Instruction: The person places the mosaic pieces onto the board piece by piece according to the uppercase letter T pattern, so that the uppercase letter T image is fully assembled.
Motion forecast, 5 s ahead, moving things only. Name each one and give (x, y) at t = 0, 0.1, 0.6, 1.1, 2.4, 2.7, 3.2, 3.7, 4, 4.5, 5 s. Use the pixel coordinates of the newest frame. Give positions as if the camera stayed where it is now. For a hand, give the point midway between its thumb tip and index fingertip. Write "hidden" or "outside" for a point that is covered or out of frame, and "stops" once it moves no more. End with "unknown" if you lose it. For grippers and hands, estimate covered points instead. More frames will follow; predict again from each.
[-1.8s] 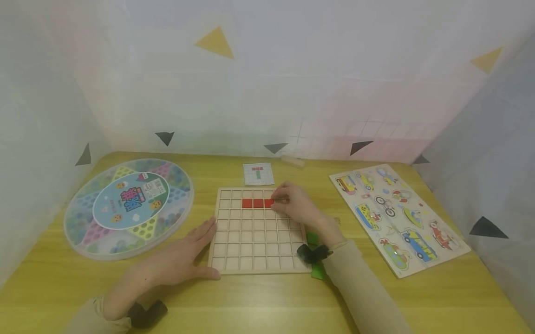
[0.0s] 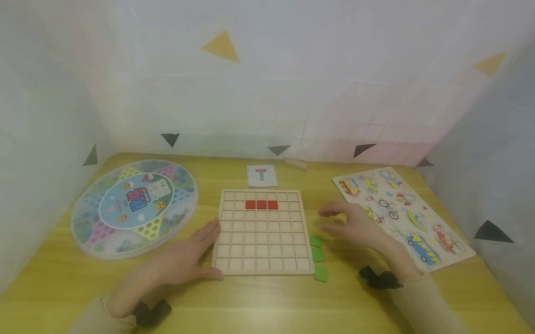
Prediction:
green square mosaic tile: (316, 241) (316, 241) (316, 241) (315, 240) (317, 233) (317, 233) (317, 231) (317, 224) (309, 215) (280, 206) (264, 204)
right hand: (324, 221) (325, 223) (323, 229) (321, 237) (323, 234) (323, 233) (324, 231) (326, 224) (318, 218) (288, 208) (272, 206)

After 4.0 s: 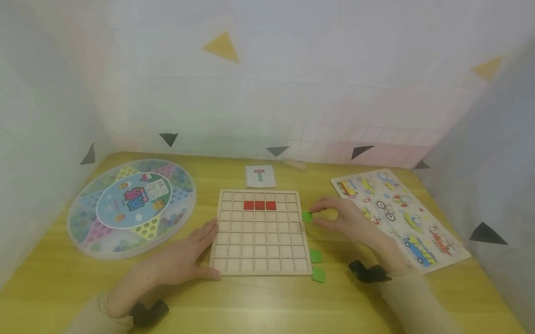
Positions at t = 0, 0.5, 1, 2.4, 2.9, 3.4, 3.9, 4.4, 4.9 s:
green square mosaic tile: (307, 216) (278, 207) (262, 205) (260, 214) stops
right hand: (316, 219) (286, 209) (271, 207) (267, 215) stops

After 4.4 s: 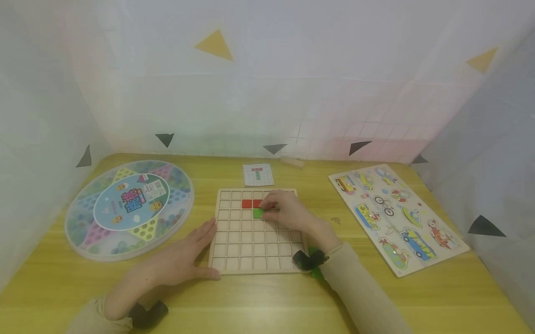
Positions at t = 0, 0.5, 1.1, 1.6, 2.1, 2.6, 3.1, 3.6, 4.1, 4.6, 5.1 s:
right hand: (265, 213) (266, 213) (266, 212) (289, 206) (317, 221) (322, 233) (320, 240) (319, 250) (320, 246) stops

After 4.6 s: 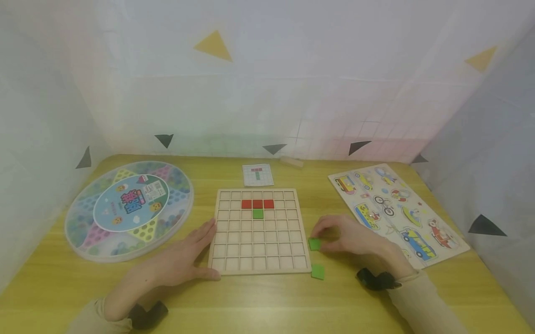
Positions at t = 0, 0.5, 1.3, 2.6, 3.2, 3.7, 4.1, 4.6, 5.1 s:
green square mosaic tile: (314, 244) (313, 243) (314, 243) (306, 226) (286, 219) (270, 215) (263, 215) (257, 217) (258, 222)
right hand: (320, 245) (320, 245) (320, 243) (315, 227) (295, 221) (277, 217) (270, 217) (264, 218) (264, 222)

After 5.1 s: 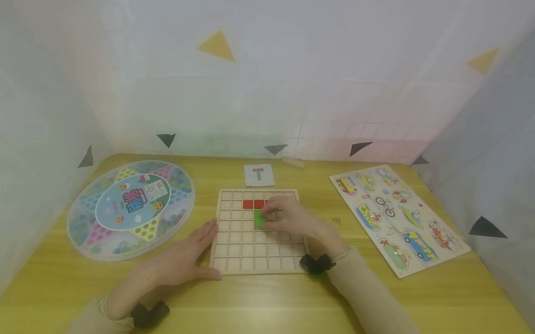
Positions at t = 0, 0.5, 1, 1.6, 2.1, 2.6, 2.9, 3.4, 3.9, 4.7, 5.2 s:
right hand: (265, 223) (266, 224) (265, 225) (266, 224) (267, 224) (267, 223) (278, 218) (309, 224) (320, 229) (321, 244) (320, 259)

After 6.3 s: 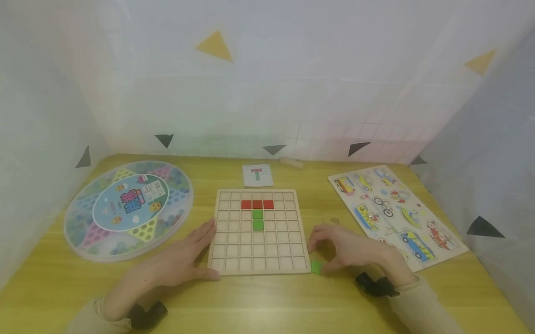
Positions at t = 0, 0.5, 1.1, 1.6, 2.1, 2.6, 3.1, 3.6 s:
green square mosaic tile: (316, 267) (315, 256) (313, 245) (313, 245) (313, 242) (309, 236) (292, 225) (274, 220)
right hand: (320, 263) (321, 257) (321, 246) (319, 246) (320, 243) (317, 236) (301, 226) (283, 220)

